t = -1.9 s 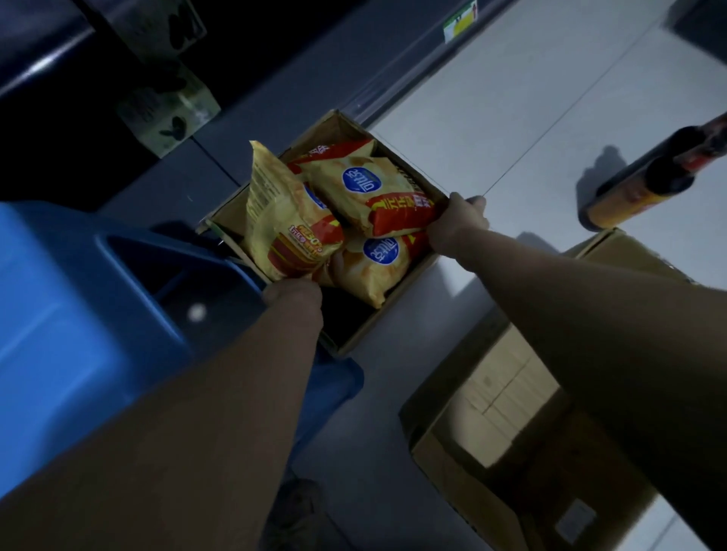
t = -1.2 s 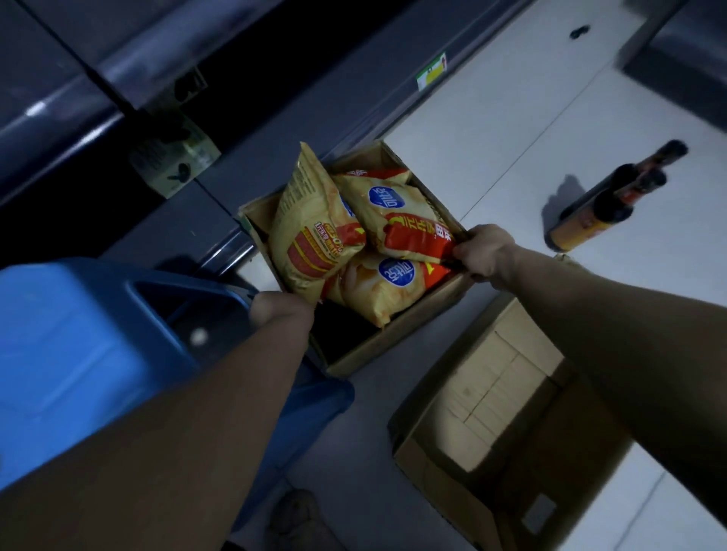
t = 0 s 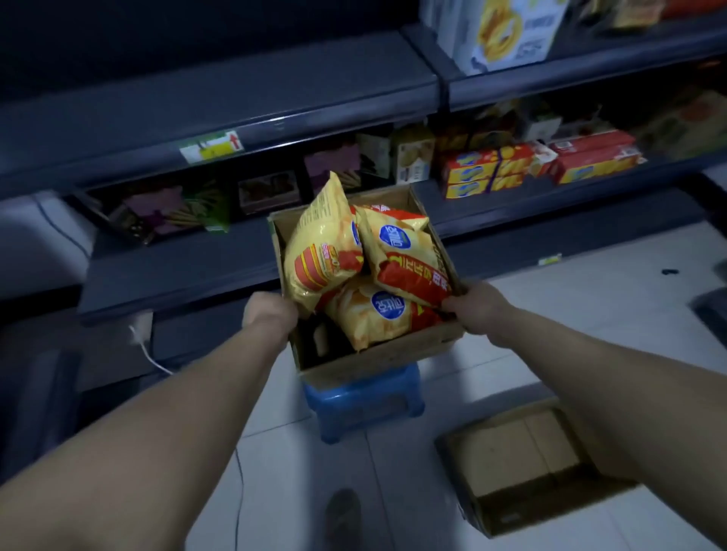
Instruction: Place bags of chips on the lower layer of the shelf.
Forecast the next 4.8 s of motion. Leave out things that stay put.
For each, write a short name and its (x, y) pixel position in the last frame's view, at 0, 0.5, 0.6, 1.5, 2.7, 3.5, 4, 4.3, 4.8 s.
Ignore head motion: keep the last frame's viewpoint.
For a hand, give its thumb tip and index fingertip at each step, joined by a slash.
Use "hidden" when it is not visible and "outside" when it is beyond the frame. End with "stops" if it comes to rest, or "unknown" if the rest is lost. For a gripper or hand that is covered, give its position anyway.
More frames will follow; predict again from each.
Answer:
small open cardboard box: (366, 286) (346, 306) (348, 308) (362, 300) stops
yellow and red chip bag: (324, 244) (324, 244) (324, 244) (287, 261) (225, 208) (109, 84) outside outside (53, 80)
yellow and red chip bag: (403, 256) (403, 256) (403, 256) (361, 280) (362, 284) (337, 140) outside outside (150, 37)
left hand: (290, 306)/(295, 314) (263, 332)/(256, 329) (265, 319)/(248, 307) (298, 295)/(268, 265) (199, 225)/(204, 207) (46, 59)/(67, 56) outside outside outside
right hand: (441, 303)/(444, 304) (399, 310)/(413, 305) (395, 296)/(406, 287) (368, 285)/(364, 245) (352, 289)/(337, 244) (352, 77)/(360, 80) outside outside outside

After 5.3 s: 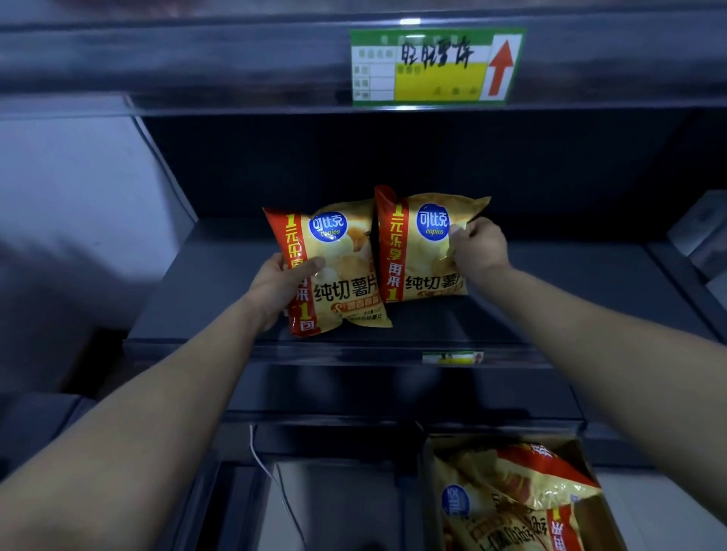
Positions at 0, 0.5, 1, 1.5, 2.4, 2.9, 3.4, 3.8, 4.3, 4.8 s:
yellow and red chip bag: (331, 267) (328, 225) (324, 206) (321, 189) (305, 193) stops
yellow and red chip bag: (427, 244) (424, 209) (420, 198) (417, 189) (397, 200) stops
yellow and red chip bag: (534, 475) (534, 475) (534, 475) (534, 475) (534, 475) (534, 475) (534, 475) (521, 480) (510, 485) (533, 513)
yellow and red chip bag: (509, 528) (509, 528) (509, 528) (509, 528) (509, 528) (509, 528) (509, 528) outside outside outside
left hand: (323, 259)/(313, 257) (313, 225)/(309, 212) unknown
right hand: (455, 223)/(462, 235) (438, 199)/(432, 203) unknown

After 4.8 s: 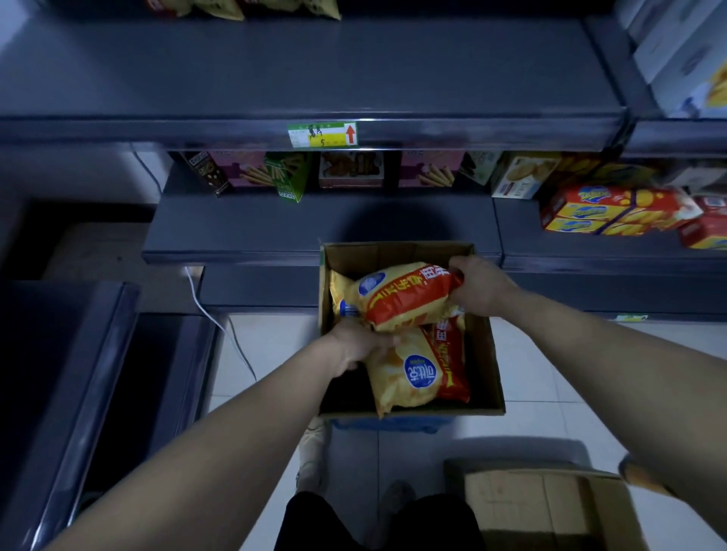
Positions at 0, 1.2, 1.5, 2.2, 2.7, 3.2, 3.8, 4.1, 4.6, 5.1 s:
yellow and red chip bag: (404, 295) (330, 284) (315, 286) (330, 293) (319, 290) (325, 228) (253, 28) outside (227, 3) (253, 3)
yellow and red chip bag: (411, 366) (400, 357) (391, 362) (402, 329) (393, 314) (473, 274) outside outside outside outside
left hand: (404, 337)/(385, 327) (325, 296)/(309, 260) (315, 293)/(293, 259) (329, 301)/(307, 265) (321, 299)/(295, 263) (317, 236)/(297, 191) outside outside outside outside
right hand: (445, 296)/(447, 288) (394, 350)/(418, 349) (403, 361)/(416, 346) (424, 307)/(443, 299) (399, 337)/(420, 319) (501, 213)/(491, 218) outside outside outside outside

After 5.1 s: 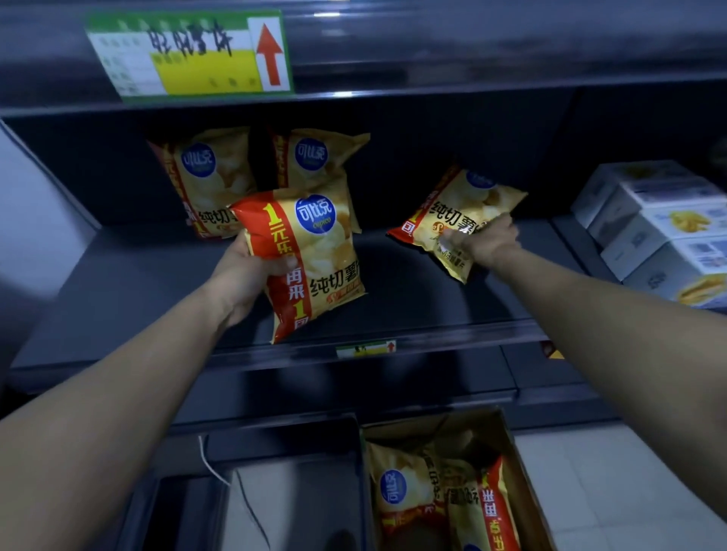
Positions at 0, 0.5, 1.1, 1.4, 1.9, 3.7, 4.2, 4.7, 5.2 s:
yellow and red chip bag: (304, 258) (290, 264) (272, 271) (265, 267) (231, 224) hidden (203, 218) stops
yellow and red chip bag: (460, 218) (442, 196) (402, 174) stops
yellow and red chip bag: (403, 491) (403, 491) (403, 491) (403, 491) (403, 491) hidden (456, 460) (446, 334) (321, 229)
left hand: (298, 269)/(290, 232) (289, 264)/(284, 234) (243, 274)/(246, 245) (244, 282)/(244, 245) (164, 226)/(146, 205) unknown
right hand: (442, 232)/(503, 220) (433, 234)/(457, 208) (395, 214)/(438, 193) (345, 238)/(334, 226) (214, 257)/(235, 210) (485, 507)/(478, 498) (495, 521)/(480, 449) (481, 377)/(469, 345) (317, 250)/(330, 228)

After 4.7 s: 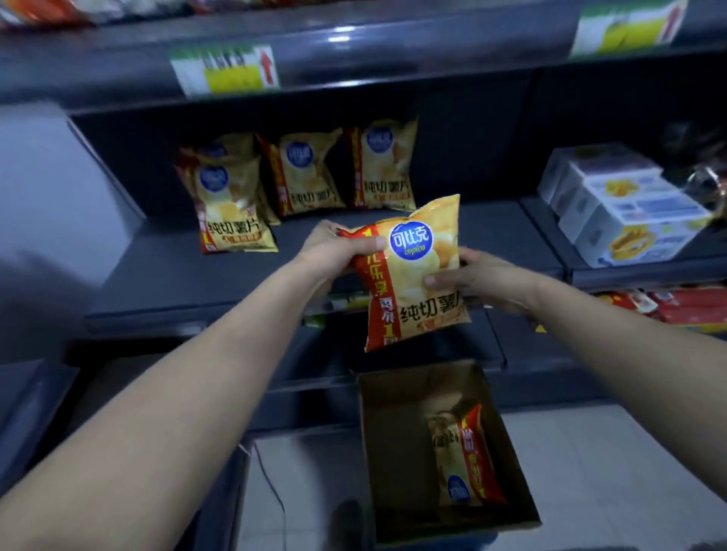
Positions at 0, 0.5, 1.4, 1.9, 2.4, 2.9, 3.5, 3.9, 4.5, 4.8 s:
yellow and red chip bag: (409, 273) (317, 204) (302, 194) stops
yellow and red chip bag: (463, 458) (463, 458) (463, 458) (463, 458) (452, 455) (457, 413) (417, 238) (401, 196) stops
left hand: (394, 243)/(356, 236) (288, 205)/(278, 190) (389, 299)/(399, 293) (433, 432)/(437, 433) (437, 442)/(435, 432) (447, 421)/(457, 376) (404, 251)/(393, 234) (385, 205)/(369, 197) (376, 202)/(371, 196) (376, 206)/(367, 196)
right hand: (424, 288)/(418, 269) (312, 215)/(323, 200) (422, 310)/(415, 317) (463, 452)/(475, 443) (467, 464)/(474, 451) (472, 387)/(454, 383) (459, 208)/(507, 173) (404, 220)/(414, 201) (404, 216)/(416, 194) (405, 216)/(432, 198)

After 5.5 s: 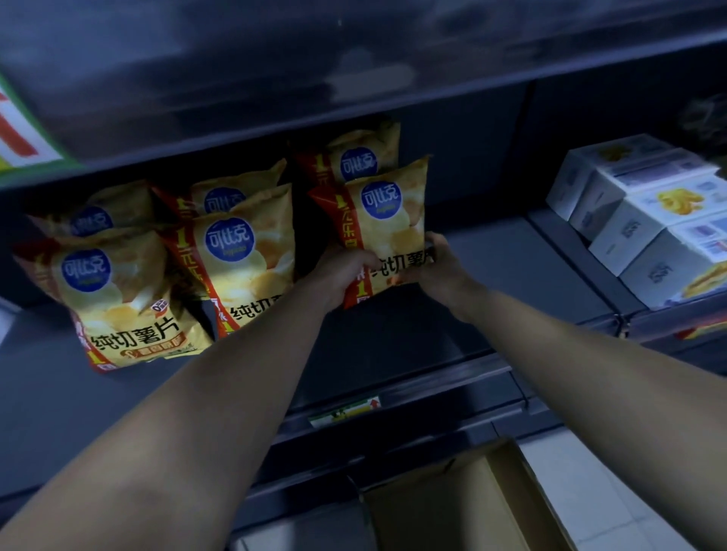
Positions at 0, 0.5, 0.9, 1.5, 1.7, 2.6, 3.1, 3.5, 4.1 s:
yellow and red chip bag: (111, 299) (111, 299) (111, 299) (111, 299) (111, 299) (128, 289) (113, 298) (116, 318) (116, 318)
yellow and red chip bag: (239, 261) (239, 261) (239, 261) (263, 247) (262, 249) (262, 261) stops
left hand: (384, 270)/(370, 246) (387, 269)/(358, 240) (310, 275)/(291, 249) (258, 289)/(227, 268) (248, 291)/(213, 270) (149, 327)/(98, 317) (124, 347)/(63, 332) (112, 366)/(60, 329) unknown
right hand: (389, 279)/(411, 240) (394, 276)/(426, 240) (374, 283)/(376, 265) (277, 307)/(293, 267) (281, 311)/(297, 271) (142, 351)/(158, 307) (148, 372)/(158, 333) (156, 384)/(187, 318) unknown

